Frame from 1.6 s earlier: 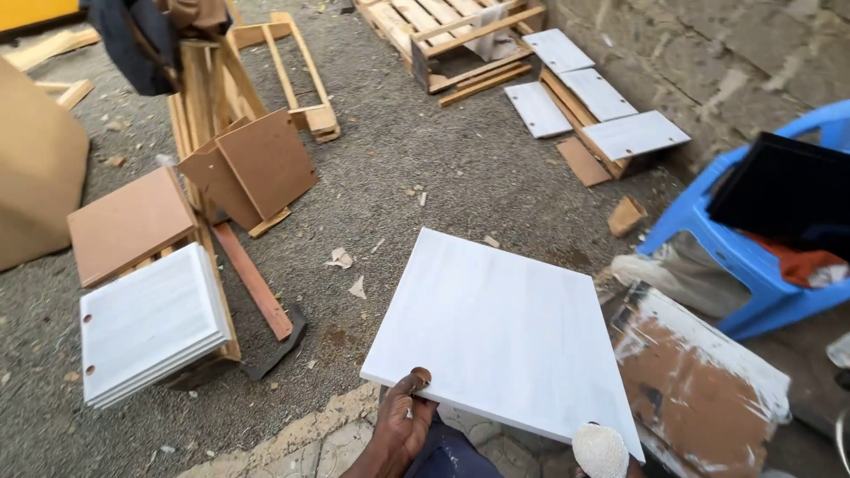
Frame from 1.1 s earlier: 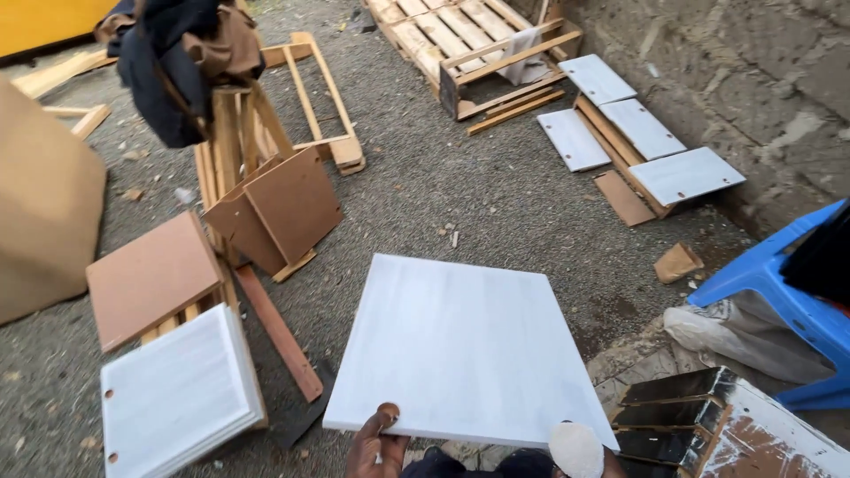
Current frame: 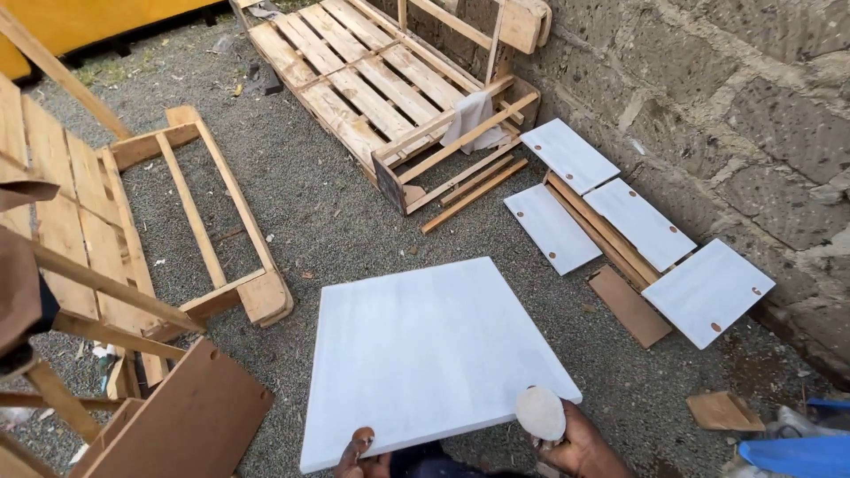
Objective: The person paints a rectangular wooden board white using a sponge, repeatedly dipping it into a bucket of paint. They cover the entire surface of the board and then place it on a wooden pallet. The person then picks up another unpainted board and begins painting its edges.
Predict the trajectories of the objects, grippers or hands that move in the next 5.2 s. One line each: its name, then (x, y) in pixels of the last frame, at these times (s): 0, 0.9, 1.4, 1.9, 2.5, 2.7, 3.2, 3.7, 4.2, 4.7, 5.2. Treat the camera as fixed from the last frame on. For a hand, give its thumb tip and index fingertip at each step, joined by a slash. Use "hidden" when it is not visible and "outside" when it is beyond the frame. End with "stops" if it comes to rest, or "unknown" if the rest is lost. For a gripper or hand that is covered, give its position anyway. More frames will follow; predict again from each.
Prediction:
white painted square board: (425, 356) (425, 148) (420, 141) (426, 139) (425, 137) (425, 137) (425, 137) (425, 137) (425, 137) hidden hidden
round paint sponge pad: (541, 413) (505, 158) (484, 147) (482, 145) (495, 165) (489, 151) (462, 51) (463, 135) (496, 274) (410, 358) (282, 433)
left hand: (364, 411)/(366, 409) (406, 178)/(401, 181) (401, 170)/(402, 174) (422, 173)/(420, 179) (440, 169)/(440, 176) (448, 144)/(449, 144) (460, 74)/(467, 85) (498, 135)/(473, 155) (534, 274)/(529, 274) (439, 338)/(431, 341) (326, 405)/(327, 398)
right hand: (545, 391)/(537, 387) (501, 150)/(497, 150) (482, 135)/(478, 142) (478, 138)/(480, 140) (494, 156)/(490, 163) (492, 140)/(486, 154) (473, 44)/(464, 55) (484, 125)/(452, 147) (522, 261)/(485, 281) (428, 338)/(407, 360) (307, 407)/(312, 427)

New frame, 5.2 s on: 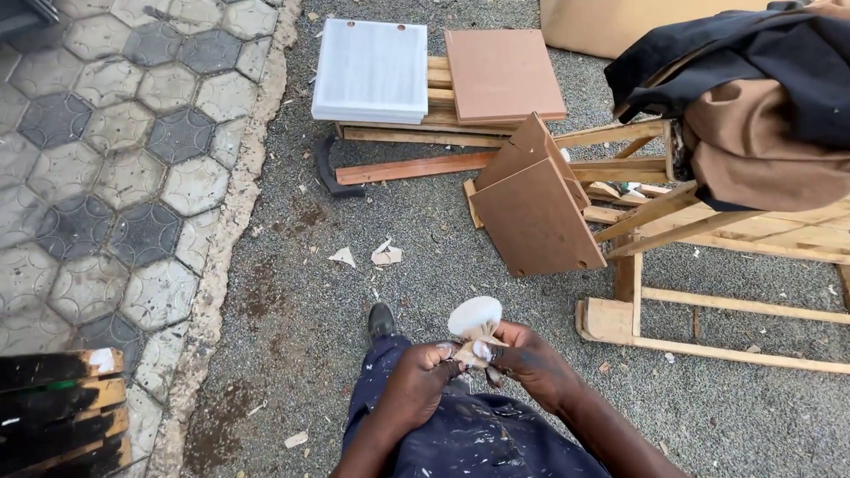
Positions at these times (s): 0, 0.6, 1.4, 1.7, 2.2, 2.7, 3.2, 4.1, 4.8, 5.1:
round paint sponge pad: (474, 319) (506, 176) (555, 39) (557, 26) (511, 64) (493, 100) (557, 91) (554, 81) (539, 58) (547, 44)
brown board with two hinge holes: (503, 74) (503, 74) (503, 74) (503, 74) (503, 74) (502, 76) (494, 83) (490, 71) (483, 32) (456, 52)
left hand: (468, 363)/(474, 366) (419, 170)/(414, 183) (491, 71)/(488, 74) (492, 39)/(486, 44) (468, 73)/(469, 84) (468, 100)/(455, 108) (472, 93)/(452, 98) (468, 64)/(465, 69) (488, 17)/(478, 18) (474, 30)/(468, 37)
right hand: (480, 357)/(461, 340) (489, 187)/(491, 185) (542, 48)/(541, 45) (531, 26)/(537, 31) (499, 58)/(506, 73) (482, 102)/(484, 100) (544, 88)/(554, 95) (541, 79)/(541, 95) (531, 55)/(521, 61) (521, 57)/(509, 54)

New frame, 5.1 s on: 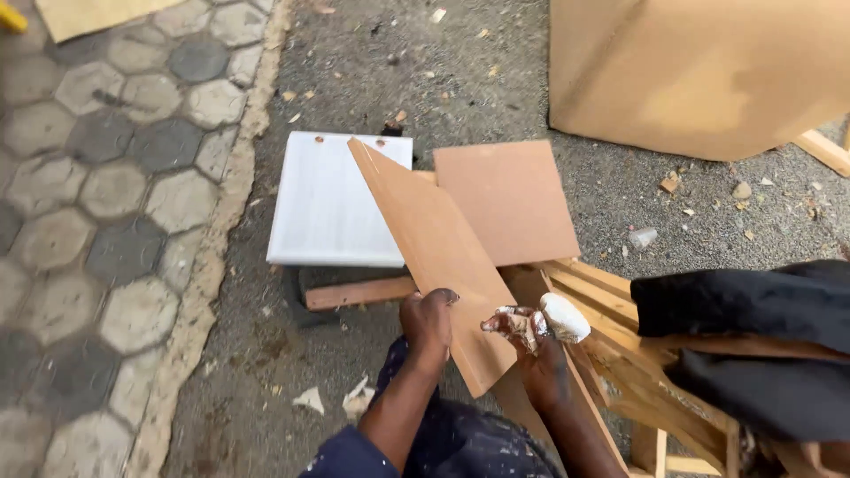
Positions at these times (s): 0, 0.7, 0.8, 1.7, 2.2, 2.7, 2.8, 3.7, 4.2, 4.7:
round paint sponge pad: (563, 317) outside outside outside outside hidden outside outside outside outside
brown board with two hinge holes: (436, 259) outside outside outside outside outside outside outside outside outside
left hand: (453, 294)/(443, 303) outside outside outside outside unknown
right hand: (523, 334)/(506, 315) outside outside outside outside outside outside outside outside outside

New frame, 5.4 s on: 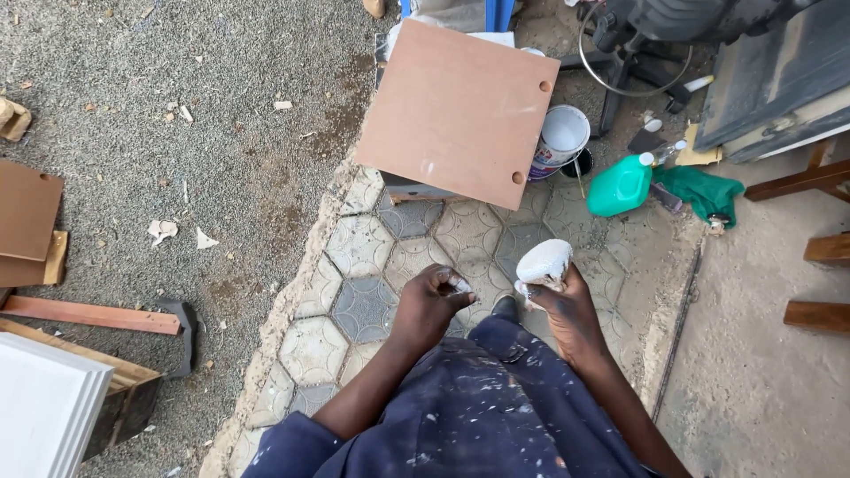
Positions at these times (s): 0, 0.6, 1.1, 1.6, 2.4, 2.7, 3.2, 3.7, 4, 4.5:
round paint sponge pad: (543, 262) (672, 226) (642, 223) (638, 204) (598, 74) (555, 112) (551, 67) (568, 129) (561, 132) (555, 139)
brown board with two hinge holes: (457, 113) (457, 113) (457, 113) (457, 113) (457, 113) (453, 114) (435, 110) stops
left hand: (472, 296)/(465, 295) (625, 249)/(622, 258) (634, 251)/(627, 251) (599, 230)/(598, 236) (536, 72)/(524, 86) (519, 103)/(510, 100) (505, 103)/(498, 108) (535, 66)/(521, 49) (540, 66)/(522, 46) (538, 73)/(519, 54)
right hand: (525, 285)/(537, 258) (670, 250)/(661, 222) (647, 246)/(628, 236) (647, 225)/(631, 222) (592, 89)/(600, 78) (546, 116)/(548, 119) (549, 74)/(550, 69) (572, 122)/(575, 129) (566, 126)/(567, 128) (553, 140)/(556, 141)

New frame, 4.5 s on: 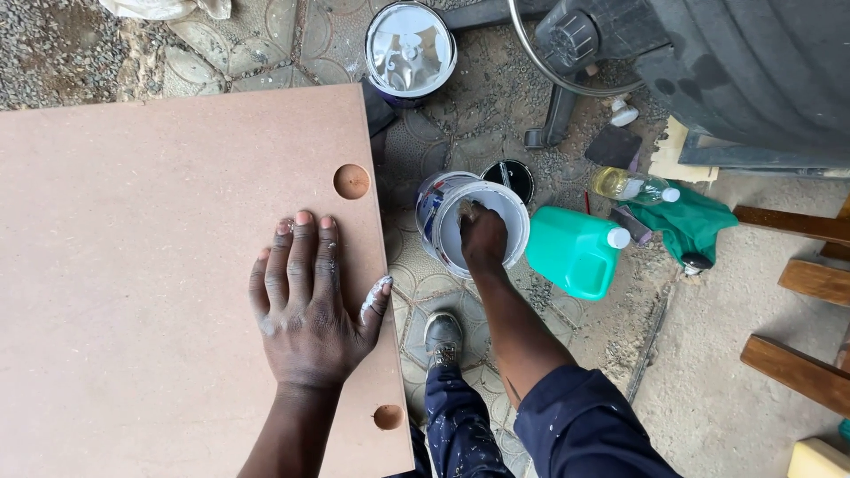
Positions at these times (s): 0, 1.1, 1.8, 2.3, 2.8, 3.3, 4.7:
round paint sponge pad: (469, 212) (453, 240) (459, 245) (462, 238) (461, 231) (426, 295) (377, 237)
left hand: (389, 282)/(326, 222) (388, 276)/(327, 219) (388, 276)/(328, 219) (387, 276)/(327, 218) (384, 276)/(329, 218) (361, 272)/(327, 220) (358, 281)/(323, 227)
right hand: (466, 217)/(470, 213) (469, 231)/(465, 232) (464, 224)/(464, 234) (479, 236)/(476, 234) (468, 223)/(467, 227) (445, 305)/(430, 276) (395, 217)/(403, 191)

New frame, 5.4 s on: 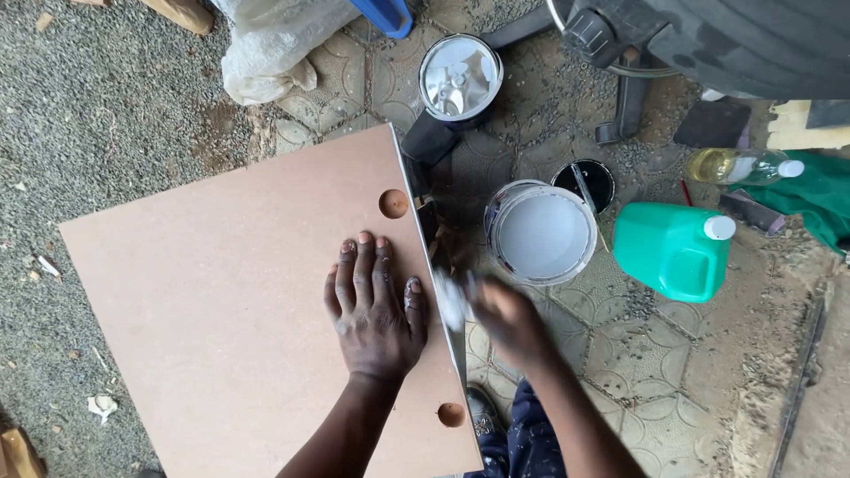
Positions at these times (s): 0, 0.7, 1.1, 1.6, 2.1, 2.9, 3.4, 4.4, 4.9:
round paint sponge pad: (450, 300) (425, 130) (441, 256) (460, 339) (464, 360) (468, 297) (479, 422) (511, 426) (539, 401)
brown board with two hinge holes: (272, 332) (272, 332) (272, 332) (272, 332) (272, 332) (272, 332) (272, 332) (272, 332) (300, 334)
left hand: (411, 283)/(378, 239) (413, 284)/(381, 242) (414, 280)/(381, 240) (405, 284)/(375, 241) (393, 284)/(375, 240) (397, 281)/(375, 241) (405, 280)/(379, 245) (407, 294)/(384, 261) (444, 334)/(408, 299)
right hand: (465, 294)/(452, 288) (443, 120)/(432, 102) (430, 232)/(420, 225) (461, 326)/(454, 317) (469, 335)/(481, 326) (478, 292)/(473, 278) (484, 395)/(484, 395) (534, 422)/(495, 408) (556, 404)/(532, 388)

